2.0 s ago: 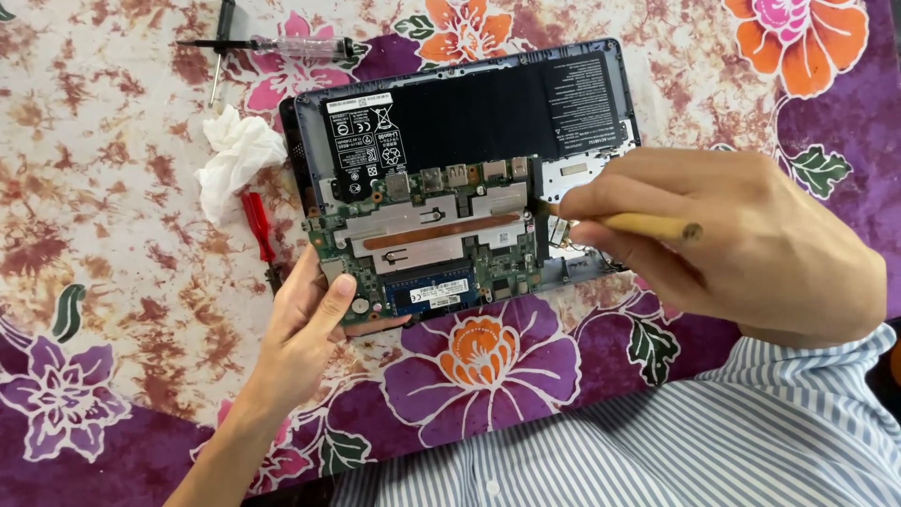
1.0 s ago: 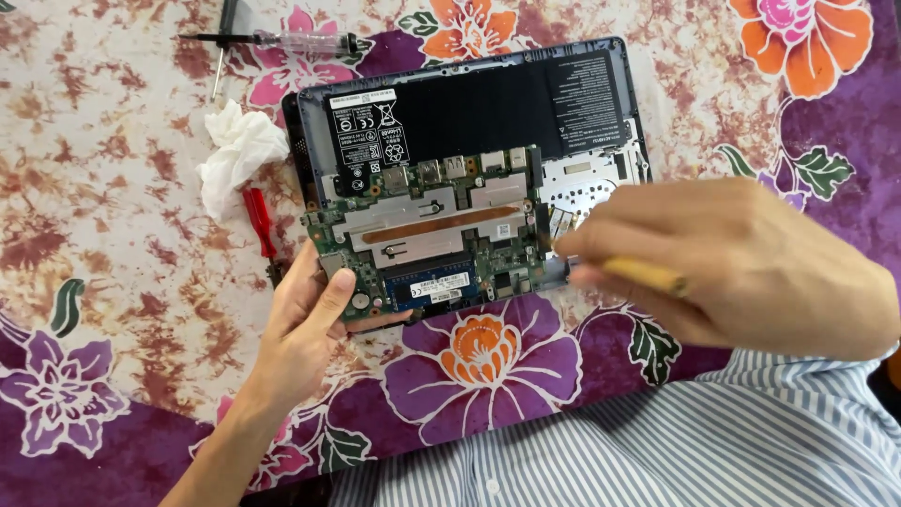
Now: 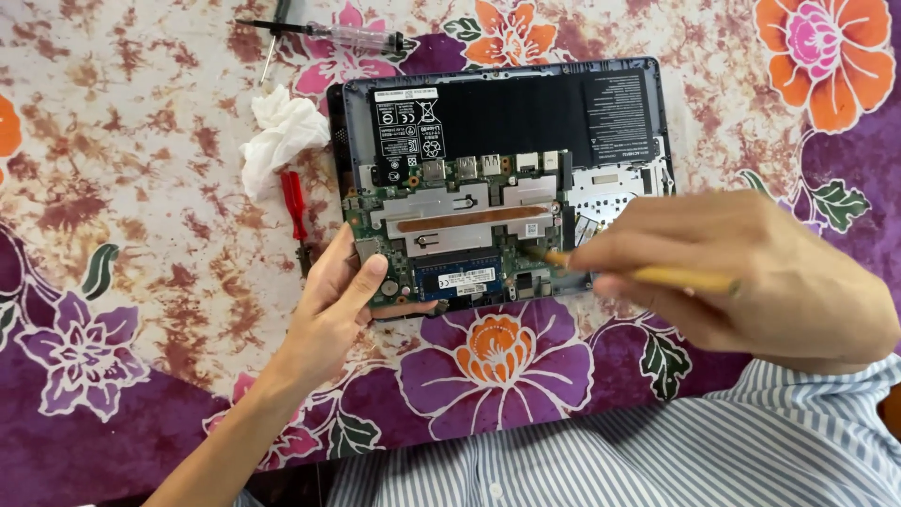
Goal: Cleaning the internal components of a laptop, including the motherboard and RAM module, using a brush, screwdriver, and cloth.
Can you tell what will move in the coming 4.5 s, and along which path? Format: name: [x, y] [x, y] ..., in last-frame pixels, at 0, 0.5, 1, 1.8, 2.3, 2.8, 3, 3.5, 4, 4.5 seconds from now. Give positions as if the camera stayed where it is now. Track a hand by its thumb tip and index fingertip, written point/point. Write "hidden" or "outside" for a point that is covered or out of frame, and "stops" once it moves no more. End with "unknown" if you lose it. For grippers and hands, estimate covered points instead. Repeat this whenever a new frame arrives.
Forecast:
wooden-handled paintbrush: [626, 272] [608, 264] [611, 259] [570, 260] [557, 275] [573, 277] [551, 277] [527, 264] [587, 252] [634, 216]
green laptop motherboard: [458, 230] [454, 226] [454, 220] [459, 224] [470, 226] [480, 234] [480, 237] [479, 236] [472, 232] [467, 234]
blue RAM module: [459, 279] [457, 275] [456, 269] [459, 270] [468, 277] [473, 288] [474, 290] [474, 290] stops
left hand: [377, 261]/[349, 223] [374, 256]/[350, 207] [372, 253]/[351, 205] [377, 255]/[362, 205] [382, 262]/[361, 221] [391, 273]/[372, 225] [391, 274]/[372, 227] [392, 271]/[371, 227] [382, 262]/[365, 222] [385, 263]/[374, 209]
right hand: [604, 293]/[573, 275] [582, 284]/[554, 267] [585, 277]/[542, 250] [558, 269]/[524, 255] [544, 288]/[512, 265] [548, 277]/[523, 267] [540, 289]/[511, 276] [518, 279]/[483, 249] [553, 258]/[532, 242] [593, 207]/[591, 218]

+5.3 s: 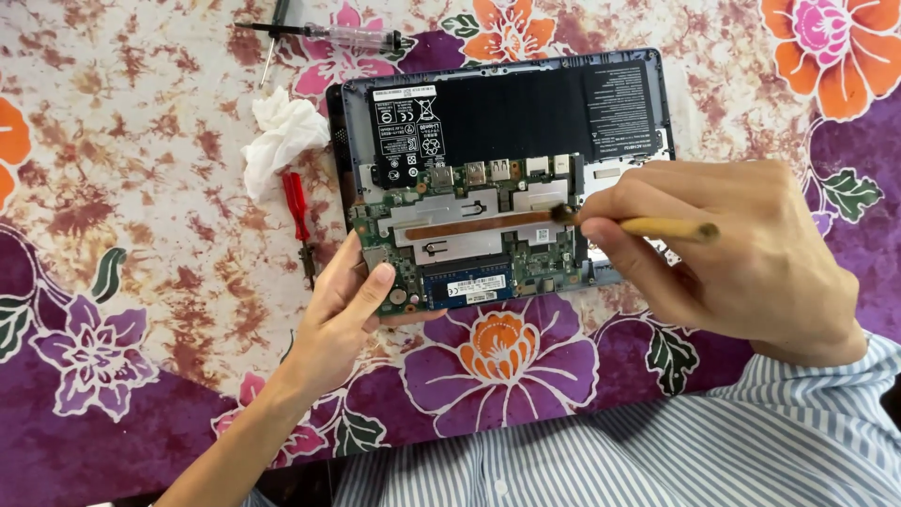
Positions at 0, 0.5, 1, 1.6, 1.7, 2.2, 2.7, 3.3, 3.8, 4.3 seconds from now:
wooden-handled paintbrush: [631, 224] [618, 261] [620, 240] [505, 284] [497, 284] [467, 311] [470, 327] [494, 312] [493, 291] [498, 276]
green laptop motherboard: [466, 235] [459, 233] [455, 220] [449, 215] [452, 214] [444, 223] [450, 222] [459, 219] [462, 231] [460, 234]
blue RAM module: [467, 286] [465, 286] [460, 273] [445, 266] [450, 266] [446, 268] [457, 267] [464, 266] [464, 278] [464, 284]
left hand: [383, 273]/[353, 224] [380, 269]/[359, 217] [377, 258]/[377, 203] [366, 248]/[374, 190] [367, 249]/[366, 193] [364, 255]/[373, 192] [368, 255]/[377, 195] [374, 258]/[367, 203] [375, 264]/[379, 205] [381, 267]/[399, 208]
right hand: [597, 220]/[608, 232] [578, 275]/[565, 257] [583, 246]/[566, 244] [483, 305]/[454, 289] [476, 304]/[453, 292] [434, 325]/[422, 304] [435, 347]/[423, 323] [461, 331]/[452, 305] [461, 306]/[451, 283] [479, 292]/[456, 261]

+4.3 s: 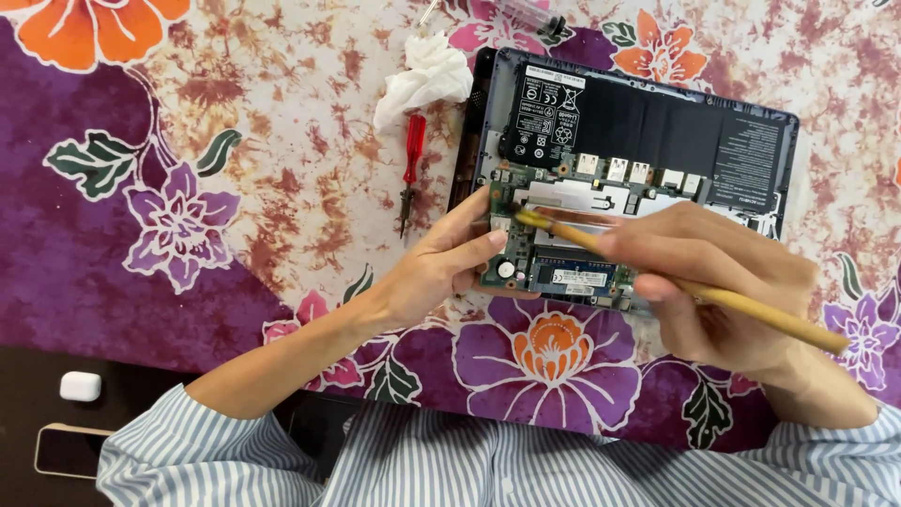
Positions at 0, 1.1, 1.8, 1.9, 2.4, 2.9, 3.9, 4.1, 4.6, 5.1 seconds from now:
wooden-handled paintbrush: [669, 275] [673, 302] [777, 262] [774, 248] outside outside [369, 203] [369, 216] [383, 216] [383, 216]
green laptop motherboard: [586, 230] [594, 219] [598, 205] [596, 198] [583, 222] [599, 225] [569, 236] [585, 231] [604, 225] [608, 227]
blue RAM module: [572, 277] [566, 268] [562, 260] [557, 255] [546, 262] [558, 264] [551, 260] stops
left hand: [503, 235]/[525, 187] [499, 229]/[523, 183] [482, 220]/[498, 170] [475, 216]/[489, 175] [473, 212]/[496, 170] [499, 212]/[488, 164] [382, 178]/[379, 164] [390, 195]/[376, 178] [478, 228]/[493, 219] [513, 243]/[506, 236]
right hand: [650, 283]/[615, 249] [636, 305]/[608, 292] [721, 245]/[697, 250] [722, 246]/[713, 259] outside outside/[863, 212] [560, 294]/[552, 206] [584, 305]/[581, 219] [609, 281]/[599, 260] [595, 272]/[602, 251]

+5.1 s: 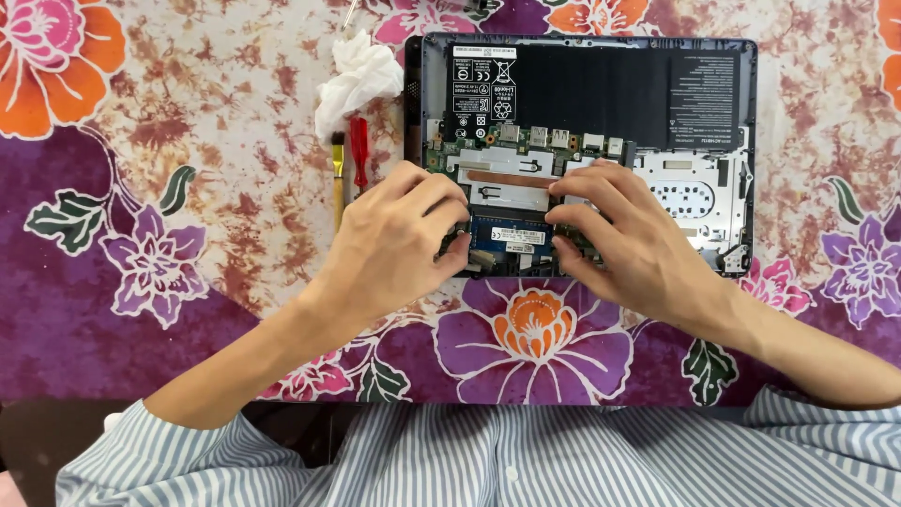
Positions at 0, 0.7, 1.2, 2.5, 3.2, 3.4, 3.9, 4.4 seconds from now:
green laptop motherboard: [525, 194] [528, 193] [526, 191] [505, 178] stops
blue RAM module: [510, 237] [511, 237] [512, 237] [527, 211] [526, 220] [523, 214] [518, 212] [514, 209]
crumpled white tissue: [358, 77] [358, 77] [358, 77] [358, 77] [369, 88] [373, 71] [492, 206] [538, 226]
left hand: [464, 226]/[455, 220] [464, 236]/[452, 225] [455, 237]/[455, 226] [519, 234]/[525, 186] [517, 243]/[533, 201] [516, 235]/[528, 195] [501, 229]/[516, 188] [516, 233]/[526, 191]
right hand: [550, 241]/[552, 219] [555, 245]/[551, 217] [560, 241]/[552, 213] [574, 225]/[565, 215] [389, 77]/[351, 54] [403, 71]/[397, 59] [558, 203]/[481, 216] [556, 249]/[534, 215]

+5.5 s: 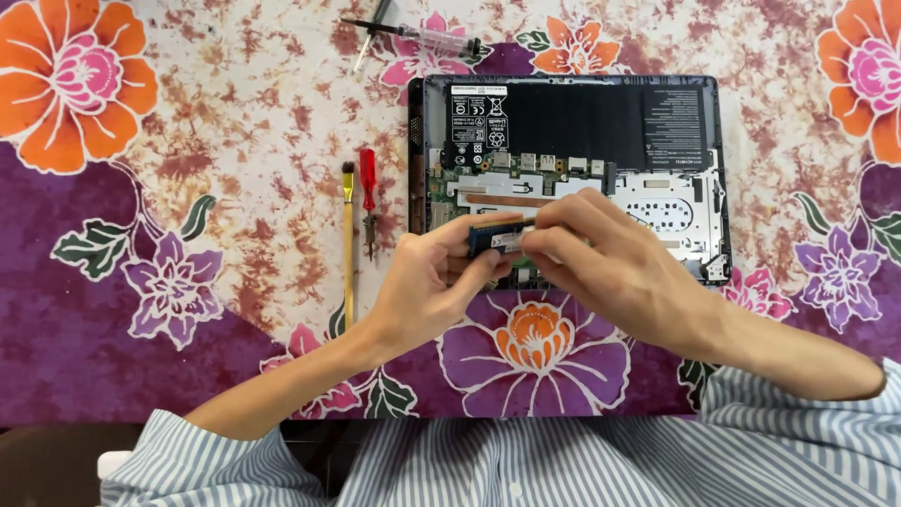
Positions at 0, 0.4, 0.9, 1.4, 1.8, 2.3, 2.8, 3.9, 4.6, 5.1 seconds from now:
blue RAM module: [504, 238] [494, 226] [495, 224] [477, 234] [483, 227] [480, 216] [480, 209] [498, 194] [502, 184] [487, 208]
crumpled white tissue: [527, 241] [524, 220] [551, 164] [498, 210] [514, 200] [532, 187] [539, 185] [495, 220] [478, 218] [487, 181]
left hand: [499, 257]/[520, 218] [490, 246]/[508, 205] [483, 238]/[500, 211] [491, 254]/[503, 231] [484, 244]/[486, 245] [477, 231]/[489, 220] [474, 227]/[487, 207] [480, 240]/[491, 195] [482, 236]/[492, 191] [484, 241]/[490, 187]
right hand: [528, 260]/[531, 246] [524, 248]/[525, 228] [545, 195]/[538, 163] [491, 245]/[472, 205] [501, 230]/[500, 200] [516, 218]/[509, 188] [520, 216]/[514, 185] [537, 233]/[500, 222] [498, 244]/[473, 214] [518, 196]/[484, 178]

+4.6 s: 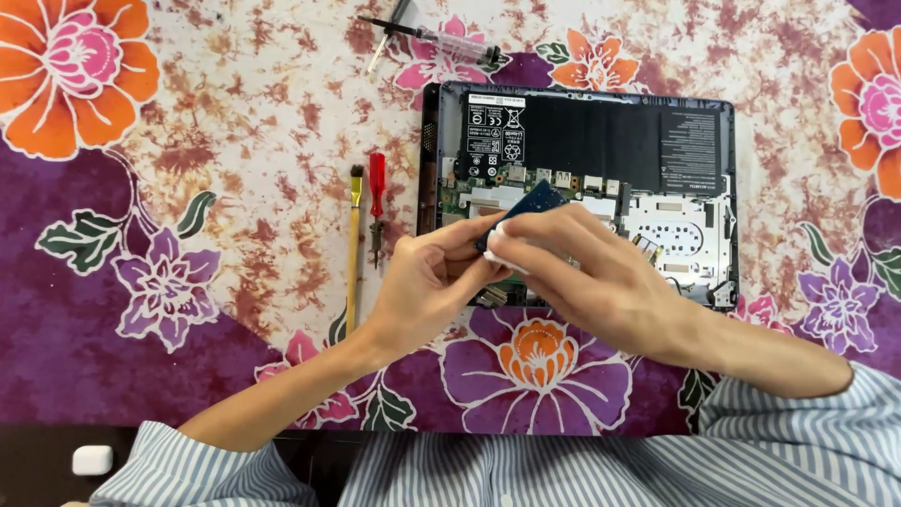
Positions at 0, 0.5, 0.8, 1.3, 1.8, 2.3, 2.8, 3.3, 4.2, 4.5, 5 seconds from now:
blue RAM module: [524, 211] [505, 233] [506, 226] [509, 211] [508, 212] [522, 211] [518, 215] [502, 239] [494, 238] [504, 246] [508, 246]
crumpled white tissue: [501, 248] [512, 209] [527, 195] [520, 224] [541, 205] [505, 238] [505, 223] [517, 207] [516, 230] [520, 228] [547, 226]
left hand: [500, 262]/[513, 217] [501, 267]/[509, 212] [498, 260]/[510, 211] [496, 256]/[503, 209] [494, 251]/[508, 207] [500, 266]/[507, 214] [501, 271]/[507, 218] [502, 268]/[508, 219] [497, 252]/[506, 236] [499, 257]/[508, 245] [496, 250]/[502, 249]
right hand: [517, 272]/[495, 242] [538, 223]/[508, 206] [539, 214]/[524, 189] [560, 247]/[519, 228] [543, 232]/[543, 206] [514, 262]/[503, 238] [519, 247]/[499, 227] [559, 231]/[512, 215] [524, 258]/[513, 255] [523, 249]/[526, 242] [527, 246]/[534, 223]

